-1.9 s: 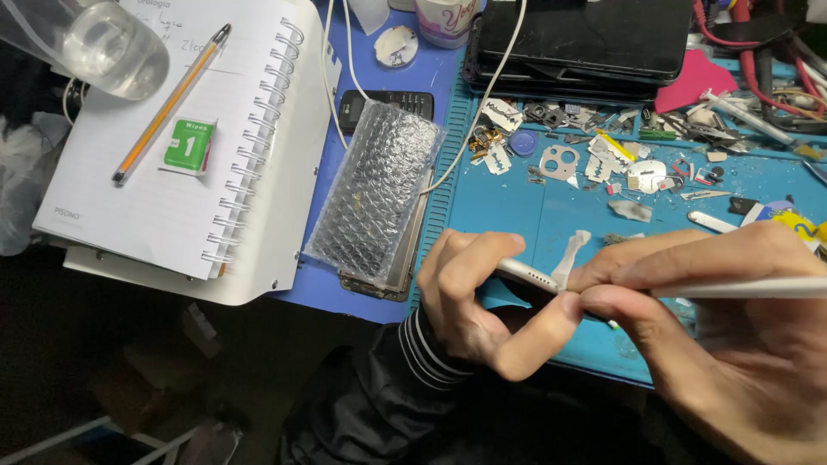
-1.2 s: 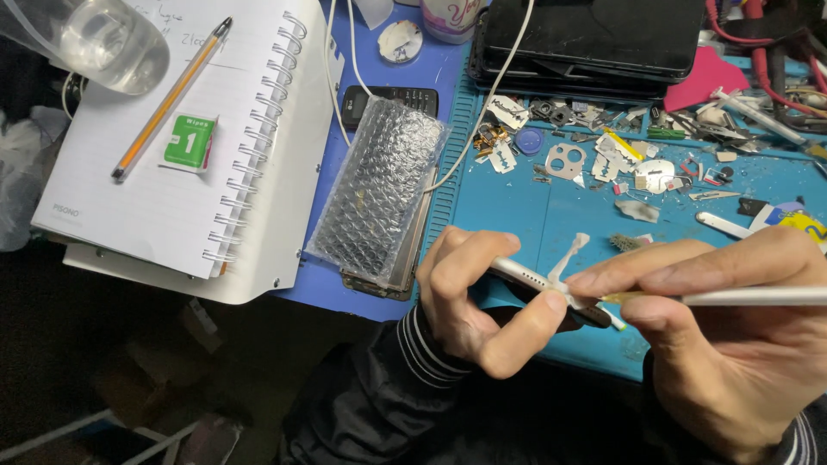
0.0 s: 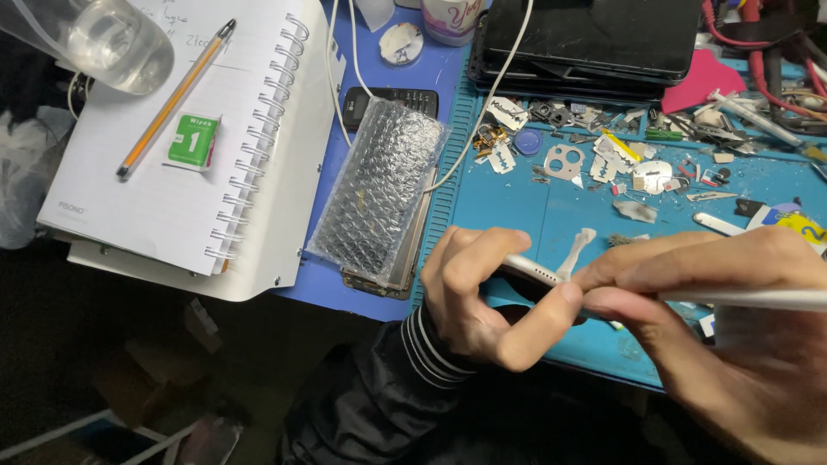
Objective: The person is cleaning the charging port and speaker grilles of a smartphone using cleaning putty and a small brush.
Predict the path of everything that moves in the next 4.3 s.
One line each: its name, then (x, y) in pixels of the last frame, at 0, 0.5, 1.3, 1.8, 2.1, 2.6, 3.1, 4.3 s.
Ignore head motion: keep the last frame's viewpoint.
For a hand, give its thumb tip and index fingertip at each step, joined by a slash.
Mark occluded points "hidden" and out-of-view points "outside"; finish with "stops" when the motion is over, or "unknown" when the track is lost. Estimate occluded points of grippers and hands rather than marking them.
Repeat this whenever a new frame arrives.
thin white syringe with needle: (737, 298) (737, 289) (743, 312) (741, 309) (735, 333) (730, 322) (728, 310) (726, 305)
left hand: (576, 265)/(574, 296) (560, 269)/(553, 304) (560, 274)/(554, 311) (562, 272)/(559, 310) (561, 280)/(541, 311) (574, 286)/(513, 300) (556, 276)/(557, 301) (570, 273)/(537, 304)
right hand: (598, 305)/(626, 293) (635, 301)/(679, 269) (648, 323)/(690, 278) (643, 309)/(684, 275) (622, 308)/(651, 294) (603, 309)/(621, 292) (618, 302)/(660, 277) (602, 301)/(600, 302)

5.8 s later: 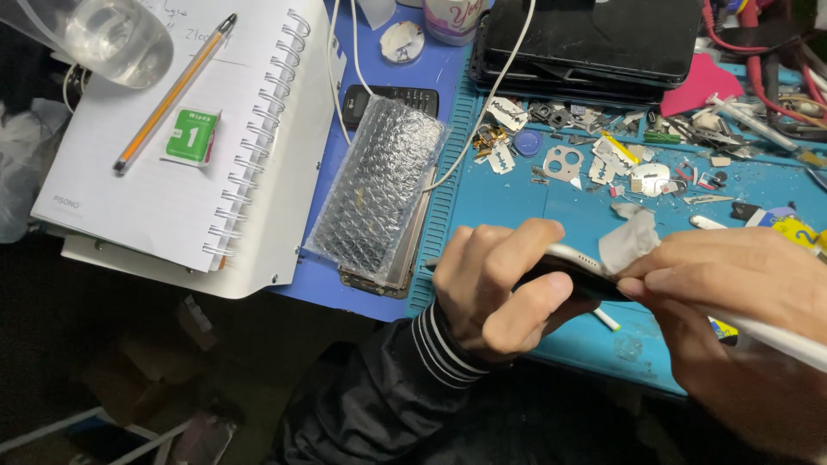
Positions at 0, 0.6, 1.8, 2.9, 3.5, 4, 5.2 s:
white-edged smartphone: (575, 274) (610, 280) (624, 273) (610, 268) (602, 269) (609, 283) (618, 280)
thin white syringe with needle: (753, 329) (819, 365) outside outside (824, 348) outside outside
small white cleaning wipe: (627, 242) (657, 237) (669, 227) (662, 229) (654, 235) (661, 230) (674, 226)
left hand: (596, 271)/(556, 281) (642, 273)/(581, 284) (670, 266)/(594, 264) (655, 271)/(580, 257) (651, 274)/(568, 256) (667, 277)/(598, 243) (664, 271)/(607, 248)
right hand: (639, 299)/(641, 277) (634, 286)/(670, 281) (646, 265)/(696, 250) (636, 259)/(698, 258) (634, 281)/(710, 269) (634, 273)/(685, 274) (635, 266)/(677, 270)

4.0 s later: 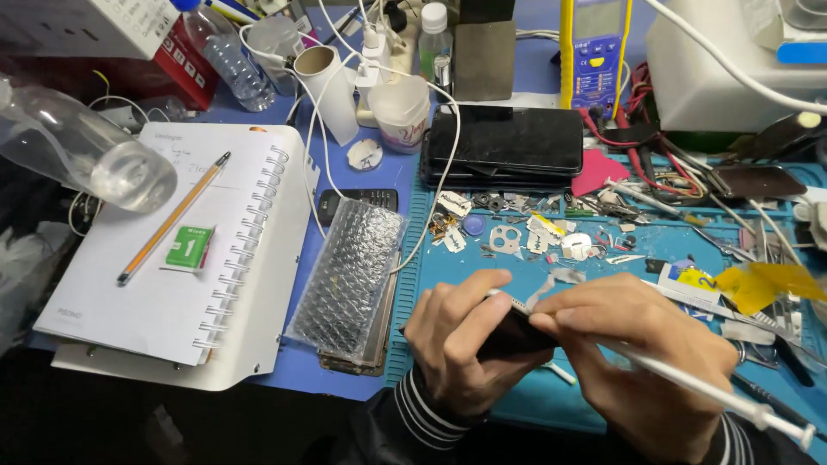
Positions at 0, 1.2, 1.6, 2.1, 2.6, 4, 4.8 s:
thin white syringe with needle: (678, 377) (674, 386) (676, 388) (669, 384) (677, 345) (671, 361) (656, 361)
right hand: (537, 322)/(563, 318) (535, 317)/(556, 316) (546, 327)/(570, 324) (549, 324)/(578, 321) (586, 329)/(620, 305) (575, 343)/(591, 329) (557, 343)/(590, 322)

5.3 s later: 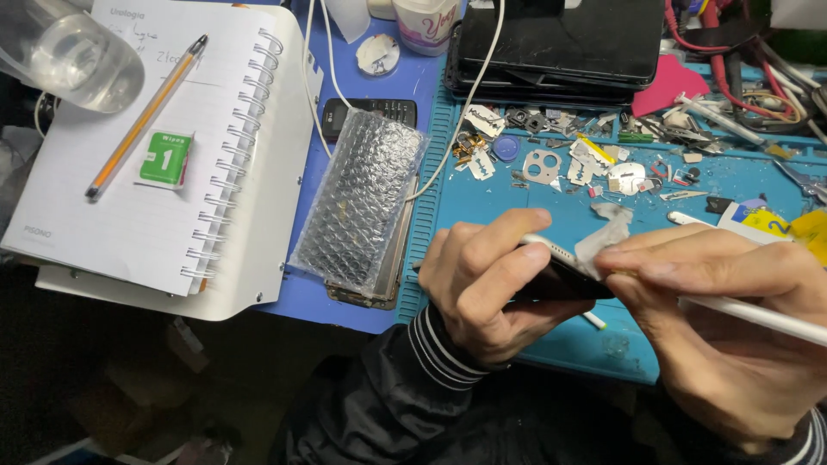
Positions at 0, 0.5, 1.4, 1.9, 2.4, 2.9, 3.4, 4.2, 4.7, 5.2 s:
white-edged smartphone: (560, 276) (566, 282) (555, 284) (560, 282) (563, 281) (556, 279) (558, 282) (573, 286) (562, 284) (556, 283)
thin white syringe with needle: (742, 310) (765, 327) (814, 341) (758, 332) (752, 346) (742, 324) (786, 352) (796, 347) (784, 361) (761, 342)
small white cleaning wipe: (602, 239) (605, 241) (586, 245) (590, 246) (596, 245) (596, 245) (596, 242) (613, 243) (601, 245) (595, 247)
left hand: (603, 271)/(530, 254) (609, 271)/(539, 261) (612, 279)/(518, 261) (607, 279)/(524, 265) (602, 272)/(529, 263) (601, 269)/(525, 262) (608, 275)/(529, 261) (623, 274)/(550, 268) (614, 280)/(536, 263) (607, 282)/(530, 263)
right hand: (614, 286)/(677, 264) (602, 291)/(672, 274) (632, 296)/(716, 285) (609, 296)/(679, 269) (610, 300)/(656, 283) (599, 291)/(668, 275) (597, 306)/(652, 294) (600, 296)/(652, 282) (599, 308)/(636, 290) (597, 304)/(649, 287)

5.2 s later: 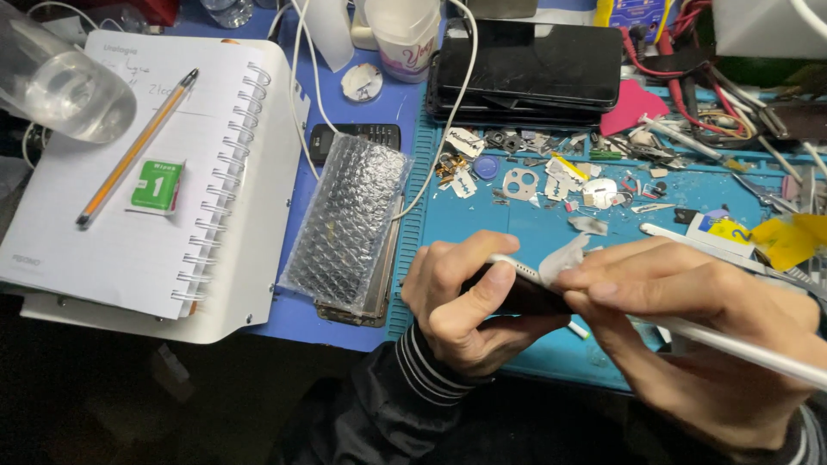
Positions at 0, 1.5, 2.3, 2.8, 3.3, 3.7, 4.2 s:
white-edged smartphone: (530, 293) (523, 288) (521, 289) (519, 286) (512, 284) (516, 284) (521, 285)
thin white syringe with needle: (713, 340) (701, 344) (694, 324) (696, 317) (691, 325) (690, 325) (684, 339)
small white cleaning wipe: (563, 258) (555, 254) (554, 249) (550, 248) (545, 246) (547, 244) (557, 249)
left hand: (578, 291)/(502, 274) (573, 297)/(497, 261) (570, 291)/(491, 264) (564, 295)/(488, 255) (565, 292)/(480, 254) (568, 291)/(483, 253) (569, 279)/(489, 260)
right hand: (569, 312)/(613, 293) (576, 309)/(629, 296) (568, 301)/(610, 286) (576, 302)/(624, 274) (566, 304)/(622, 279) (565, 296)/(620, 277) (573, 299)/(592, 268)

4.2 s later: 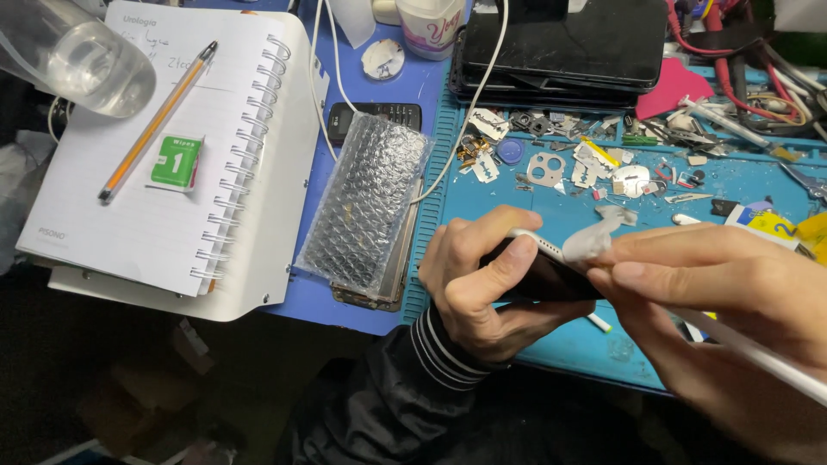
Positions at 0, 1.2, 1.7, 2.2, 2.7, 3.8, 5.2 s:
white-edged smartphone: (550, 275) (546, 274) (543, 277) (544, 276) (550, 277) (565, 286) (571, 294)
thin white syringe with needle: (731, 340) (772, 336) (746, 344) (738, 348) (732, 363) (795, 365) (797, 372)
small white cleaning wipe: (591, 239) (577, 234) (578, 238) (581, 239) (588, 237) (598, 244) (599, 259)
left hand: (601, 271)/(520, 249) (595, 271)/(506, 248) (603, 291)/(509, 251) (602, 289)/(515, 245) (603, 277)/(517, 253) (622, 283)/(540, 261) (625, 290)/(544, 277)
right hand: (606, 292)/(630, 259) (626, 298)/(702, 278) (605, 299)/(667, 286) (603, 294)/(652, 280) (621, 299)/(598, 286) (613, 302)/(641, 292) (605, 307)/(630, 290)

